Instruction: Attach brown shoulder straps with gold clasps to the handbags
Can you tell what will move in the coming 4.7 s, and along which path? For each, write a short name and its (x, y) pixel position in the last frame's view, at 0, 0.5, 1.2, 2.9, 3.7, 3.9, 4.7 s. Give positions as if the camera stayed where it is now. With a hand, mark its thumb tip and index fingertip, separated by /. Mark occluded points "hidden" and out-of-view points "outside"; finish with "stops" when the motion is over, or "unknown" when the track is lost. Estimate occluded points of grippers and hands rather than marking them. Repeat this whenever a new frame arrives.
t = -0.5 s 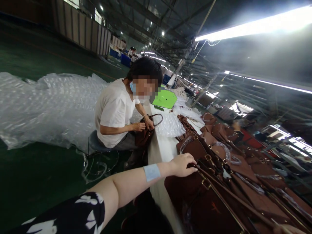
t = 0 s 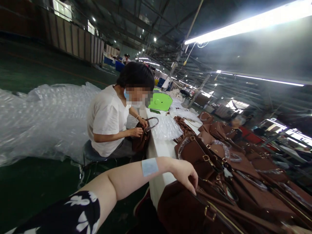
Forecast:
brown handbag with gold dragonfly emblem: (197, 213) (204, 221) (194, 218) stops
brown shoulder strap with gold clasps: (234, 209) (215, 197) (204, 194) (199, 179) (203, 179) (201, 177) (196, 176)
left hand: (196, 194)/(194, 190) (198, 198)/(199, 190) (201, 202)/(204, 194) (194, 175)/(187, 174) (190, 180)/(186, 178) (190, 180)/(185, 179) (187, 178)/(185, 178)

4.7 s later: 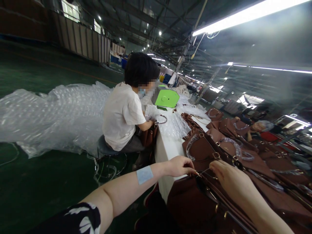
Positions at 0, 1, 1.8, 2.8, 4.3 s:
brown shoulder strap with gold clasps: (206, 173) (201, 174) (200, 178) stops
left hand: (197, 174)/(194, 174) (194, 163)/(189, 168) (190, 166)/(186, 174) (192, 177)/(193, 176) (202, 172)/(198, 165)
right hand: (214, 168)/(211, 172) (209, 175)/(205, 178) (210, 181)/(201, 181) (210, 183)/(199, 180) (205, 179)/(199, 179)

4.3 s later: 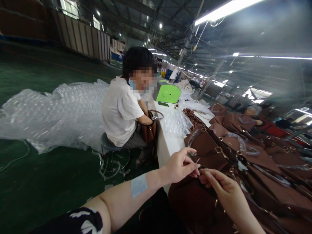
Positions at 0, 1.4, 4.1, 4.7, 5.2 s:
brown shoulder strap with gold clasps: (201, 173) (202, 178) outside (161, 229) outside
left hand: (202, 166)/(199, 160) (203, 182)/(199, 186) (172, 198)/(177, 199) (162, 199)/(159, 208) (168, 230)/(165, 229)
right hand: (205, 173)/(200, 173) (199, 182)/(197, 191) unknown

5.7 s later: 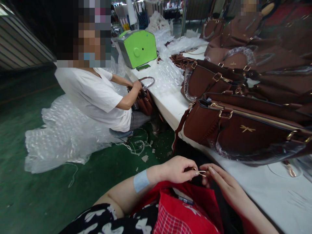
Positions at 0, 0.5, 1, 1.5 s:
brown shoulder strap with gold clasps: (176, 142) (185, 133) (220, 151) (218, 150)
left hand: (198, 175)/(197, 177) (220, 167)/(216, 167) outside outside/(305, 137)
right hand: (209, 168)/(200, 170) (230, 163)/(225, 175) outside outside/(301, 140)

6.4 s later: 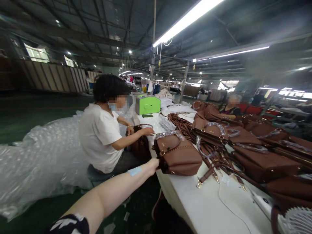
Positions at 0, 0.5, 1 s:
brown handbag with gold dragonfly emblem: (179, 156) (189, 157) (216, 199)
left hand: (167, 159)/(166, 160) (175, 145)/(174, 146) (212, 169)/(205, 166)

